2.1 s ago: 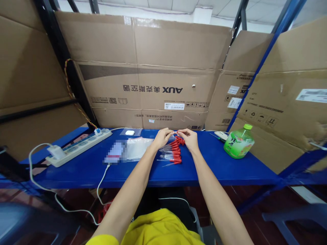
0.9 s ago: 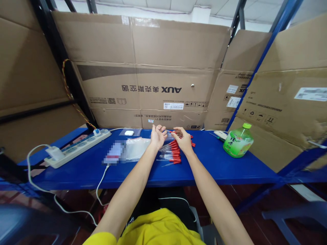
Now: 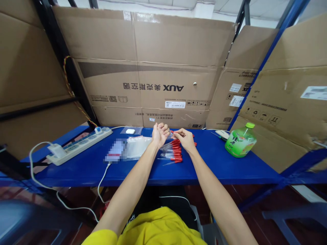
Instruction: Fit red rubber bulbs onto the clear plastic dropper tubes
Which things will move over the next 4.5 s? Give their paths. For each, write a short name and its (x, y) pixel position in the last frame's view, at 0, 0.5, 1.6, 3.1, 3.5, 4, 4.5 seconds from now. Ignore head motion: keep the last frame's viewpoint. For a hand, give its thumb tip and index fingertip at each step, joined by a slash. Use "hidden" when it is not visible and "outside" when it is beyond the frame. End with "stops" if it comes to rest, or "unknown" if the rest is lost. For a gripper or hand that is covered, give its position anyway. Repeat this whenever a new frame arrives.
red rubber bulb: (174, 132) (173, 130) (173, 131) (174, 143) hidden hidden hidden
clear plastic dropper tube: (168, 131) (168, 130) (168, 131) (167, 146) hidden hidden hidden
red rubber bulb: hidden hidden hidden (191, 135) (191, 135) (190, 134) (183, 125)
left hand: (158, 121)/(160, 128) (157, 120)/(160, 128) (159, 121)/(161, 128) (169, 140)/(170, 139) (169, 141)/(171, 140) (169, 140)/(169, 140) (170, 131)/(171, 132)
right hand: (174, 133)/(175, 134) (174, 133)/(175, 132) (174, 133)/(175, 133) (172, 146)/(174, 146) (198, 129)/(196, 128) (190, 133)/(190, 135) (184, 124)/(182, 122)

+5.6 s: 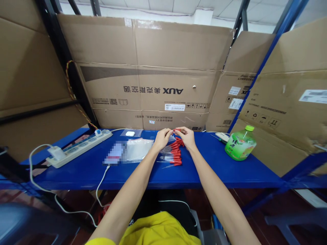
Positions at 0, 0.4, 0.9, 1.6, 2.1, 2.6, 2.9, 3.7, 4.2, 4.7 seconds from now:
red rubber bulb: (176, 130) (177, 131) (177, 134) (178, 132) (175, 131) (175, 133) (175, 132) (177, 130) (174, 144) hidden
clear plastic dropper tube: (171, 132) (171, 133) (171, 134) (172, 132) (169, 131) (169, 133) (170, 132) (171, 130) (168, 148) hidden
left hand: (172, 131)/(174, 135) (174, 133)/(174, 136) (174, 134)/(175, 137) (171, 130)/(172, 133) (157, 124)/(163, 130) (159, 125)/(161, 132) (159, 124)/(161, 132) (161, 126)/(164, 131) (169, 139)/(169, 140) (167, 143)/(169, 143)
right hand: (175, 131)/(176, 129) (176, 132)/(176, 130) (176, 135)/(176, 133) (177, 133)/(177, 131) (174, 133)/(174, 132) (174, 134)/(174, 134) (174, 135)/(175, 134) (175, 131)/(176, 131) (175, 146)/(175, 144) (188, 134)/(188, 137)

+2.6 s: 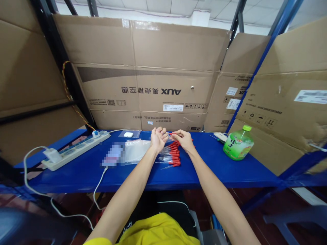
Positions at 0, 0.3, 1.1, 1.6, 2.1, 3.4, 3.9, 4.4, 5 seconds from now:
red rubber bulb: (174, 133) (174, 133) (175, 130) (173, 145) hidden hidden hidden hidden hidden
clear plastic dropper tube: (168, 133) (168, 133) (169, 131) (166, 148) hidden hidden hidden hidden hidden
red rubber bulb: hidden hidden hidden hidden (188, 135) (178, 135) (176, 135) stops
left hand: (157, 126)/(159, 133) (158, 125)/(160, 133) (159, 126)/(162, 132) (167, 140)/(168, 141) (166, 144)/(167, 144) (173, 134)/(173, 139) (173, 134)/(175, 137) stops
right hand: (172, 135)/(173, 134) (173, 135)/(174, 134) (174, 132)/(175, 132) (174, 147)/(174, 145) (186, 135)/(187, 137) (177, 136)/(177, 134) stops

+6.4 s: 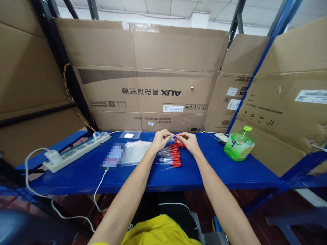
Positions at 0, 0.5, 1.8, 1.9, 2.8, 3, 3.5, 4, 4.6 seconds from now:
red rubber bulb: (177, 136) (176, 136) (175, 135) (175, 135) (174, 133) (176, 133) (174, 144) hidden hidden
clear plastic dropper tube: (171, 136) (171, 136) (169, 135) (169, 135) (168, 134) (170, 133) (167, 148) hidden hidden
left hand: (174, 136)/(175, 136) (175, 137)/(175, 137) (160, 125)/(160, 134) (160, 126)/(160, 134) (160, 127)/(161, 135) (160, 126)/(163, 134) (165, 138)/(166, 138) (168, 142)/(169, 141) (168, 144)/(170, 144)
right hand: (177, 137)/(176, 136) (176, 137)/(176, 136) (175, 136)/(175, 136) (175, 136)/(175, 136) (174, 135)/(174, 135) (175, 133)/(175, 133) (174, 145)/(173, 146) (196, 136)/(194, 136) (192, 142)/(191, 141)

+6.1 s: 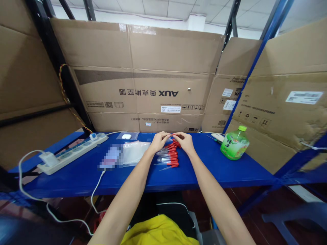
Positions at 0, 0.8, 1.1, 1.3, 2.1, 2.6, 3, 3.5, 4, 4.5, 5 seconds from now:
left hand: (171, 135)/(172, 136) (171, 138)/(173, 140) (171, 138)/(173, 140) (170, 137)/(172, 139) (171, 137)/(171, 138) (172, 137)/(172, 139) (160, 126)/(163, 129) (157, 126)/(159, 134) (158, 126)/(159, 135) (159, 128)/(160, 135) (156, 129)/(160, 133)

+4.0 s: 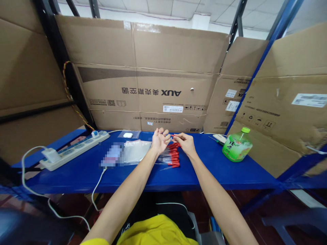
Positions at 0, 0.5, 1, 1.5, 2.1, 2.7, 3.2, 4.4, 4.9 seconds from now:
red rubber bulb: hidden hidden hidden hidden (193, 144) (187, 136) (176, 137) stops
left hand: (160, 126)/(161, 134) (161, 127)/(161, 135) (157, 128)/(161, 133) (166, 143)/(167, 143) (164, 143)/(165, 143) (164, 141)/(166, 141) (173, 136)/(173, 141) (173, 138)/(175, 138) (172, 137)/(174, 137)
right hand: (174, 137)/(174, 137) (173, 138)/(172, 137) (176, 138)/(175, 138) (180, 136)/(180, 140) (191, 147)/(191, 144) (186, 138)/(186, 136) (176, 138)/(175, 137) stops

